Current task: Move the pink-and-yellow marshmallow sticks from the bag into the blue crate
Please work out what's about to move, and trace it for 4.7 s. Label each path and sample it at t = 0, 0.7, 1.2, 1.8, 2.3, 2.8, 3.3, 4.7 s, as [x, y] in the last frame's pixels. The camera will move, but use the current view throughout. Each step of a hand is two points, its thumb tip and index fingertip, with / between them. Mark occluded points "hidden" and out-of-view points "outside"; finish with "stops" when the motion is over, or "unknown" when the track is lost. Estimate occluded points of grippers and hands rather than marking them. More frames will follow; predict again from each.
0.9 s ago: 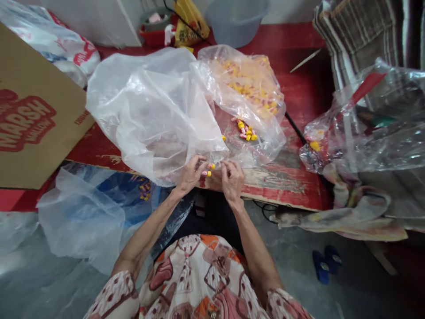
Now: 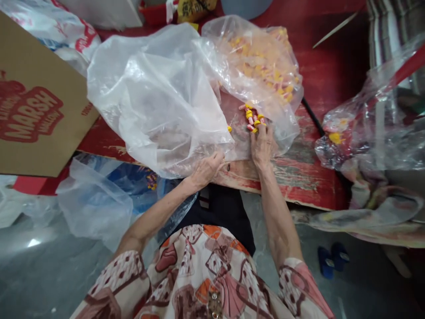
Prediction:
pink-and-yellow marshmallow stick: [252, 129] [208, 154] [208, 155] [210, 149] [210, 160] [214, 162] [219, 164] hidden
pink-and-yellow marshmallow stick: hidden hidden hidden hidden hidden hidden [247, 114] [209, 152]
left hand: [220, 161]/[220, 160] [156, 178]/[155, 179] [161, 137]/[165, 134] [173, 133]/[172, 130] [199, 150]/[197, 150] [220, 164]/[221, 163] [219, 159]/[217, 160] [172, 131]/[172, 130]
right hand: [254, 131]/[255, 128] [210, 155]/[210, 152] [209, 156]/[208, 153] [210, 154]/[210, 152] [209, 160]/[209, 161] [233, 166]/[230, 159] [251, 116]/[248, 113] [211, 150]/[213, 154]

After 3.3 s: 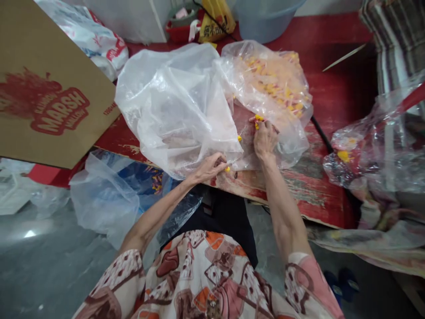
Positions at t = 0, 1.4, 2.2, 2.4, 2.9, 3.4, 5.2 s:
pink-and-yellow marshmallow stick: [226, 169] hidden [202, 176] hidden hidden hidden hidden
pink-and-yellow marshmallow stick: [257, 124] [217, 157] [217, 167] [213, 170] [203, 177] [194, 184] hidden
left hand: [227, 164]/[225, 165] [183, 134]/[183, 134] [213, 164]/[212, 164] [222, 168]/[220, 169] [224, 167]/[225, 166] [196, 170]/[195, 168] [186, 140]/[184, 140]
right hand: [260, 127]/[257, 123] [220, 155]/[221, 159] [227, 168]/[223, 170] [251, 168]/[244, 168] [253, 168]/[245, 169] [259, 161]/[255, 157] [257, 148]/[256, 143]

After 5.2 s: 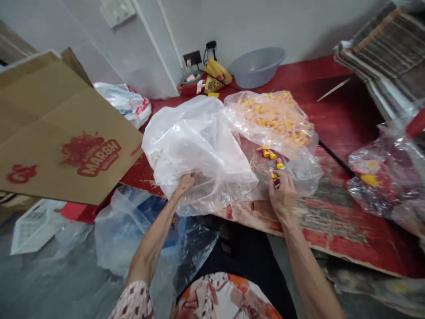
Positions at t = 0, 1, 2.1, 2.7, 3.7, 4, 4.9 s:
pink-and-yellow marshmallow stick: [274, 175] [238, 198] [251, 200] hidden hidden [201, 184] hidden
pink-and-yellow marshmallow stick: hidden [280, 166] [281, 161] [266, 189] [244, 199] [244, 196] [267, 202]
left hand: [200, 172]/[198, 172] [228, 201]/[235, 184] [252, 201]/[251, 201] [249, 203]/[252, 204] [196, 176]/[196, 175] [200, 170]/[198, 169] [253, 204]/[253, 204]
right hand: [270, 176]/[268, 171] [241, 200]/[238, 198] [280, 160]/[278, 156] [264, 186]/[265, 186] [243, 199]/[237, 194] [244, 197]/[240, 194] [267, 201]/[261, 200]

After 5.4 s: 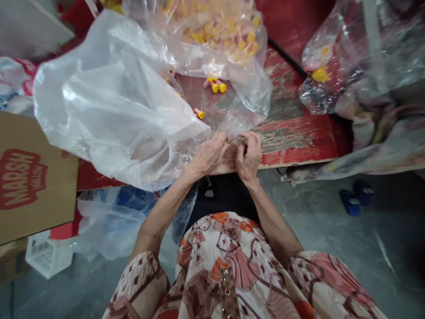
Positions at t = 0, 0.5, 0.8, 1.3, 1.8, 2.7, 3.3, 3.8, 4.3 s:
pink-and-yellow marshmallow stick: hidden [218, 160] [202, 171] [178, 186] [158, 199] hidden hidden hidden hidden
pink-and-yellow marshmallow stick: [222, 151] [224, 151] [205, 163] [177, 180] [154, 194] hidden hidden hidden hidden
pink-and-yellow marshmallow stick: hidden hidden hidden [225, 104] [192, 154] [188, 144] [196, 147] hidden hidden
left hand: [225, 145]/[227, 144] [222, 147]/[221, 147] [215, 152]/[214, 151] [217, 155]/[216, 154] [151, 194]/[149, 194] [148, 135]/[146, 137] [166, 150]/[170, 146] [212, 156]/[217, 155] [209, 150]/[209, 153]
right hand: [243, 143]/[236, 133] [240, 138]/[232, 133] [225, 97]/[219, 86] [227, 111]/[225, 108] [192, 156]/[192, 153] [193, 150]/[189, 145] [194, 149]/[198, 147] [232, 136]/[227, 133] [208, 96]/[205, 97]

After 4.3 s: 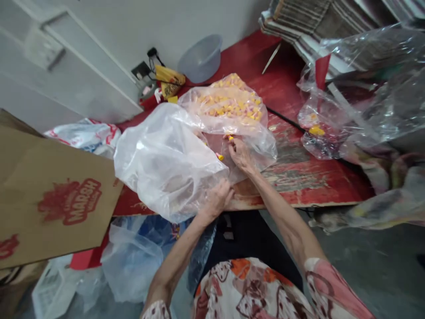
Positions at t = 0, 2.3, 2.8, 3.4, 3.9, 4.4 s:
clear plastic bag of marshmallow sticks: [229, 115] [236, 108] [240, 108] [239, 109] [236, 109] [233, 111]
left hand: [228, 186]/[228, 189] [211, 24]/[205, 35] unknown
right hand: [228, 144]/[226, 145] [227, 129]/[222, 147] [231, 129]/[223, 139] [235, 126]/[229, 129] [212, 161]/[198, 159] [195, 183]/[191, 173]

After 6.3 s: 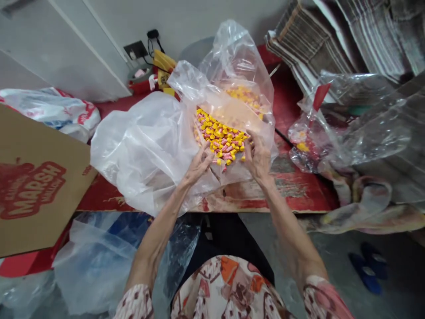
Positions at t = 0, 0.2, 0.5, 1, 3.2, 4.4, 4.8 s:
large translucent white plastic bag: [146, 152] [146, 152] [146, 152] [146, 152] [167, 152] [163, 150] [148, 148]
pink-and-yellow marshmallow stick: hidden hidden [245, 159] [251, 174] hidden hidden hidden
left hand: [215, 152]/[211, 145] [203, 151]/[198, 150] [204, 163]/[202, 161] [215, 187]/[222, 183] [94, 133]/[97, 129] unknown
right hand: [248, 140]/[246, 130] [260, 137]/[260, 132] [245, 161]/[242, 158] [250, 177]/[247, 173] [171, 87]/[173, 95] [171, 150]/[173, 149] [178, 167]/[173, 162]

